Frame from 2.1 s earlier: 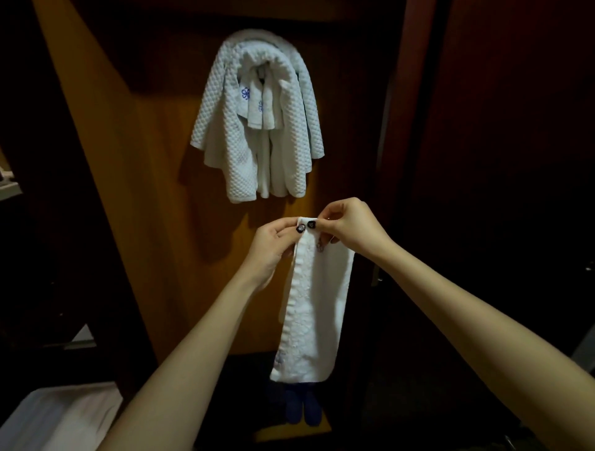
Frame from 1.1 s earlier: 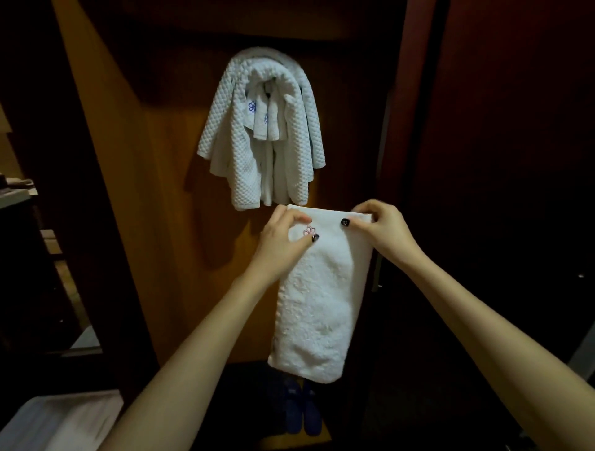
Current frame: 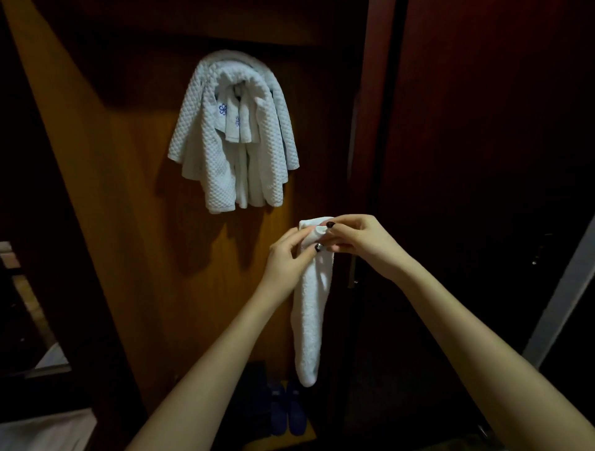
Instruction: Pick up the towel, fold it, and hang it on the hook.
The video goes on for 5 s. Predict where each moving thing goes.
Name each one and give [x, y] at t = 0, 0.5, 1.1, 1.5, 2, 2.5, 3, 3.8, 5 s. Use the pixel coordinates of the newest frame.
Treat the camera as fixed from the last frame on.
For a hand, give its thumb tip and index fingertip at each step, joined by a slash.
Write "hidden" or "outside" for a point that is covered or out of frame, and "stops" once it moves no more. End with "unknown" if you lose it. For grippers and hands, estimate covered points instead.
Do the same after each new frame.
small white towel with pink flower: [311, 298] [299, 309] [316, 277] [304, 268] [307, 243] [319, 257] [335, 266] [347, 268] [273, 165]
left hand: [316, 243]/[320, 226] [309, 229]/[313, 223] [307, 207]/[304, 201] [299, 191]/[283, 182] [303, 296]/[290, 291] [286, 322]/[290, 321] [284, 325]/[284, 316] [314, 323]/[321, 327] [208, 181]/[219, 172]
right hand: [326, 227]/[317, 229] [323, 230]/[334, 231] [321, 197]/[328, 186] [313, 194]/[308, 198] [321, 187]/[315, 188] [346, 201]/[342, 209] [365, 217]/[359, 222] [363, 202]/[355, 206] [338, 148]/[325, 141]

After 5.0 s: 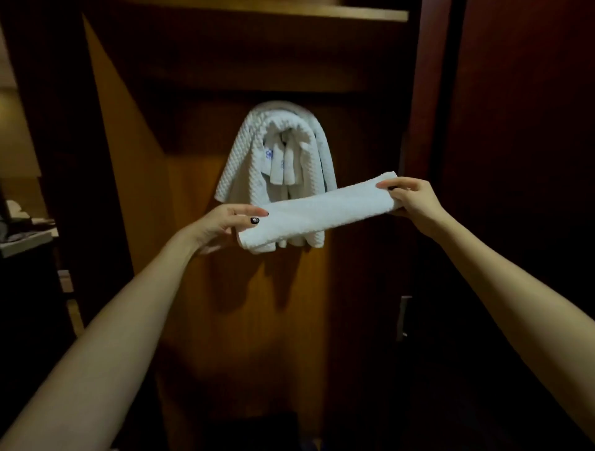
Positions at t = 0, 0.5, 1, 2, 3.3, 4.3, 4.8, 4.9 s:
small white towel with pink flower: [321, 211] [285, 120] [280, 109] [284, 115] hidden hidden hidden hidden
left hand: [256, 227]/[266, 218] [222, 119]/[221, 107] [231, 103]/[233, 101] [276, 142]/[261, 121] outside outside outside outside
right hand: [389, 194]/[375, 186] [349, 118]/[342, 110] [328, 111]/[326, 107] [305, 135]/[303, 130] outside outside outside outside

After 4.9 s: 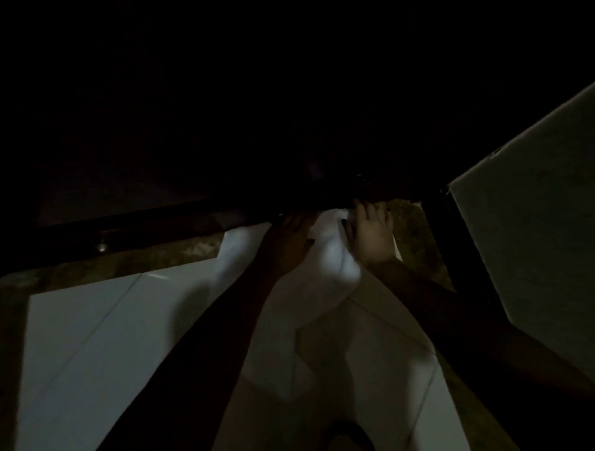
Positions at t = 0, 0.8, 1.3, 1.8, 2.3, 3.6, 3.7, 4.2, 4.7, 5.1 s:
long white towel with blue flower: [311, 274] [293, 308] hidden hidden hidden hidden hidden hidden hidden hidden
left hand: [313, 238]/[314, 208] [330, 263]/[328, 228] unknown
right hand: [348, 220]/[357, 198] [376, 219]/[365, 228] unknown

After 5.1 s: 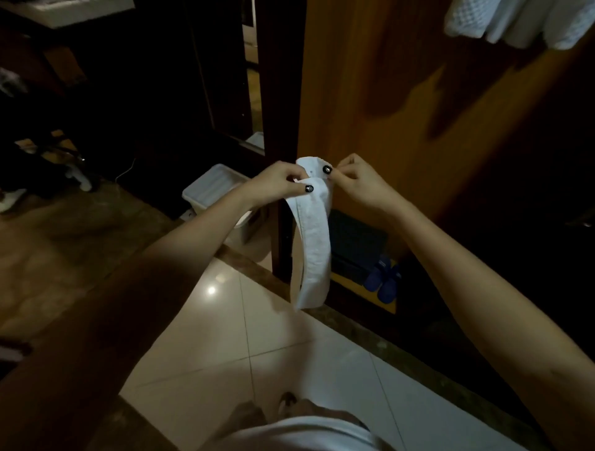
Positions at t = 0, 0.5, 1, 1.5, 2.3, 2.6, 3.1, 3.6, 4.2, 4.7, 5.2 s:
long white towel with blue flower: [311, 234] [288, 186] [316, 190] [348, 205] [362, 222] [365, 214] [346, 180] [338, 164] [356, 166] [343, 169] [352, 163]
left hand: [309, 188]/[308, 190] [293, 124]/[288, 126] [303, 123]/[296, 125] [335, 131]/[332, 133] [339, 158]/[335, 152] [350, 143]/[347, 137] [360, 101]/[360, 103] [370, 71]/[372, 70] [398, 64]/[397, 48] [400, 80]/[411, 61] [398, 57]/[401, 51]
right hand: [325, 173]/[326, 191] [342, 175]/[347, 181] [357, 155]/[365, 166] [398, 178]/[403, 172] [429, 175]/[443, 185] [446, 164]/[453, 174] [428, 146]/[430, 130] [401, 106]/[394, 97] [401, 69]/[408, 68] [407, 58]/[407, 63] [393, 81]/[399, 74]

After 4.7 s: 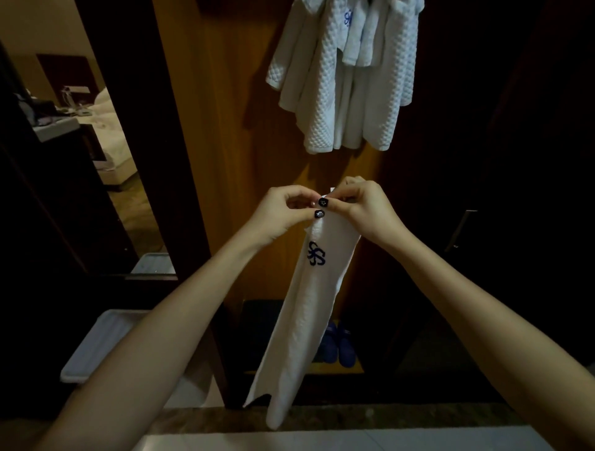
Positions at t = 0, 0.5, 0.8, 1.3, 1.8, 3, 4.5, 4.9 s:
long white towel with blue flower: [307, 302] [315, 295] [318, 286] [303, 289] [316, 289] [351, 277] [354, 243] [355, 248]
left hand: [319, 214]/[322, 200] [311, 199]/[310, 194] [318, 193]/[318, 187] [305, 186]/[304, 182] [305, 179]/[302, 174] [363, 167]/[366, 142] [344, 197]/[353, 188] [343, 187]/[343, 180]
right hand: [319, 199]/[318, 201] [321, 221]/[322, 215] [328, 201]/[330, 187] [334, 219]/[351, 217] [346, 218]/[356, 210] [397, 140]/[412, 89] [410, 89]/[405, 93] [431, 77]/[419, 81]

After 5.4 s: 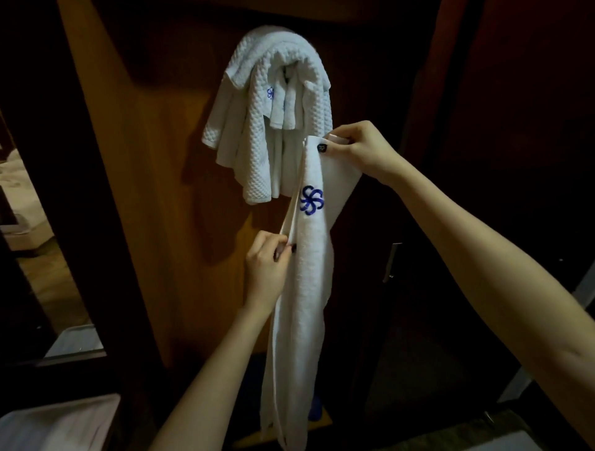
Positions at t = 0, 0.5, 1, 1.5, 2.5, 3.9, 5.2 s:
long white towel with blue flower: [303, 284] [303, 275] [307, 266] [322, 250] [340, 273] [354, 306] [339, 318]
left hand: [287, 248]/[287, 241] [310, 264]/[294, 269] [310, 276]/[298, 276] [323, 289]/[310, 280] [309, 317]/[298, 323] [339, 307]/[335, 305] [245, 247]/[241, 246]
right hand: [316, 143]/[330, 154] [312, 144]/[326, 157] [336, 126]/[339, 133] [356, 119]/[359, 132] [413, 149]/[412, 162] [369, 262]/[369, 259] [428, 276]/[438, 266]

